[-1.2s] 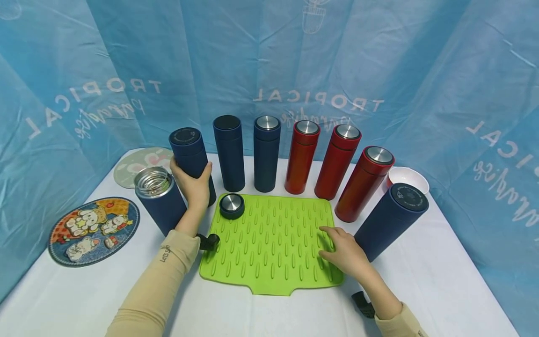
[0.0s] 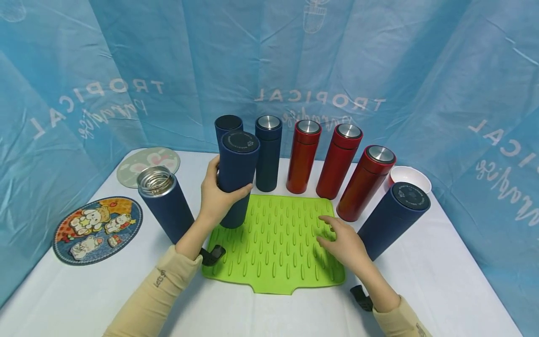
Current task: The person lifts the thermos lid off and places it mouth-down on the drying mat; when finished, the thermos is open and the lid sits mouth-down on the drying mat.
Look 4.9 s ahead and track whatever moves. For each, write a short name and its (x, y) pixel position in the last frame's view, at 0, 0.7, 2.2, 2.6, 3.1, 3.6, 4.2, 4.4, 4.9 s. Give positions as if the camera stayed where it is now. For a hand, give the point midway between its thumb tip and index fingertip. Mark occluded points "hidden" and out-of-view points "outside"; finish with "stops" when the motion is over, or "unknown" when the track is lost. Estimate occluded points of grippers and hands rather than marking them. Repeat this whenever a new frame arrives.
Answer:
navy blue thermos: (236, 187) (245, 197) (248, 214) stops
navy thermos lid with black top: (240, 150) (277, 178) (301, 216) (302, 217) (300, 217) (301, 219) (303, 217) stops
left hand: (235, 170) (256, 190) (272, 215) stops
right hand: (312, 226) (309, 200) (291, 201) (292, 203) (289, 203) (290, 208) (293, 204) stops

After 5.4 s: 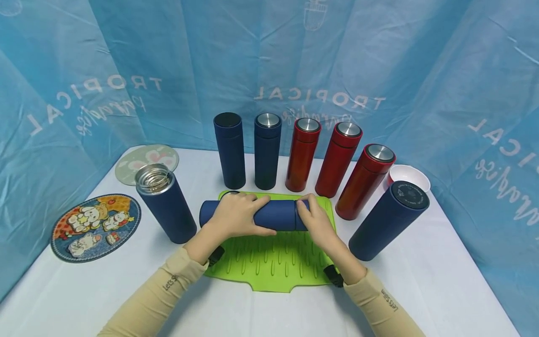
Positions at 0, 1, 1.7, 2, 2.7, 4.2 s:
right hand: (291, 202) (290, 200) (293, 207) (295, 208) stops

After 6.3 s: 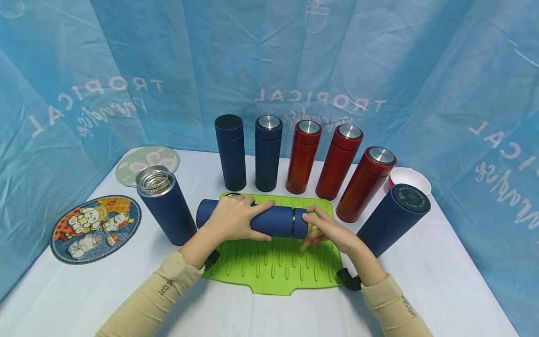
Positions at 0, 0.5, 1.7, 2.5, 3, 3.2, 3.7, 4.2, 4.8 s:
navy blue thermos: (246, 218) (246, 217) (246, 219) (245, 216) (245, 196) (238, 182) (210, 170) (202, 167) (196, 171)
navy thermos lid with black top: (302, 223) (302, 223) (304, 223) (312, 218) (311, 217) (309, 218) stops
left hand: (266, 220) (266, 220) (266, 221) (264, 216) (253, 191) (240, 176) (206, 160) (197, 156) (190, 158)

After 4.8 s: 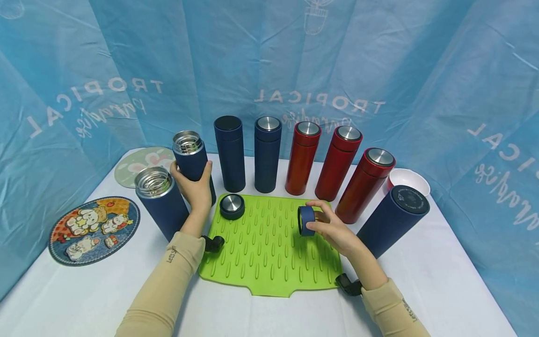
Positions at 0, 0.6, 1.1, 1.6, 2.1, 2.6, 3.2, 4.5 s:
navy thermos lid with black top: (307, 221) (306, 220) (302, 218) (279, 207) (263, 202) (258, 205) stops
right hand: (302, 213) (301, 214) (295, 211) (270, 202) (251, 199) (249, 203) (248, 204) (286, 202)

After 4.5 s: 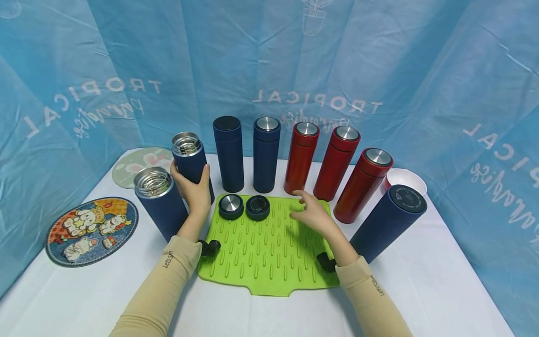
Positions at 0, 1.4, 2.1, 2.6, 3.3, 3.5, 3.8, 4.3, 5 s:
right hand: (285, 202) (314, 232) (321, 228) (318, 232) (318, 232) (318, 232) (317, 232) (309, 230) (308, 233)

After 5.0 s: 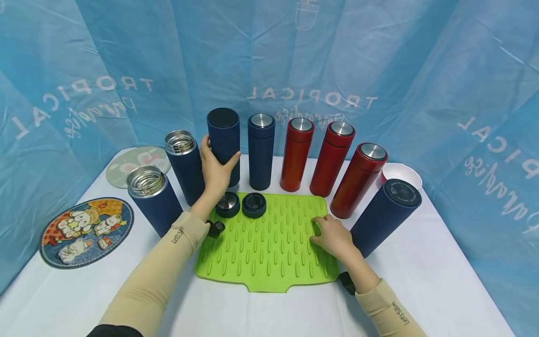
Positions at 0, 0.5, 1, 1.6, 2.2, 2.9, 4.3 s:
navy blue thermos: (227, 154) (230, 165) (236, 181) (243, 189) (241, 204) (242, 209) (242, 212)
navy thermos lid with black top: (223, 123) (233, 130) (242, 145) (270, 172) (289, 195) (296, 210) (297, 214)
left hand: (220, 142) (226, 150) (235, 163) (249, 183) (260, 200) (266, 210) (261, 213)
right hand: (305, 229) (305, 229) (304, 227) (299, 203) (299, 187) (288, 200) (287, 208)

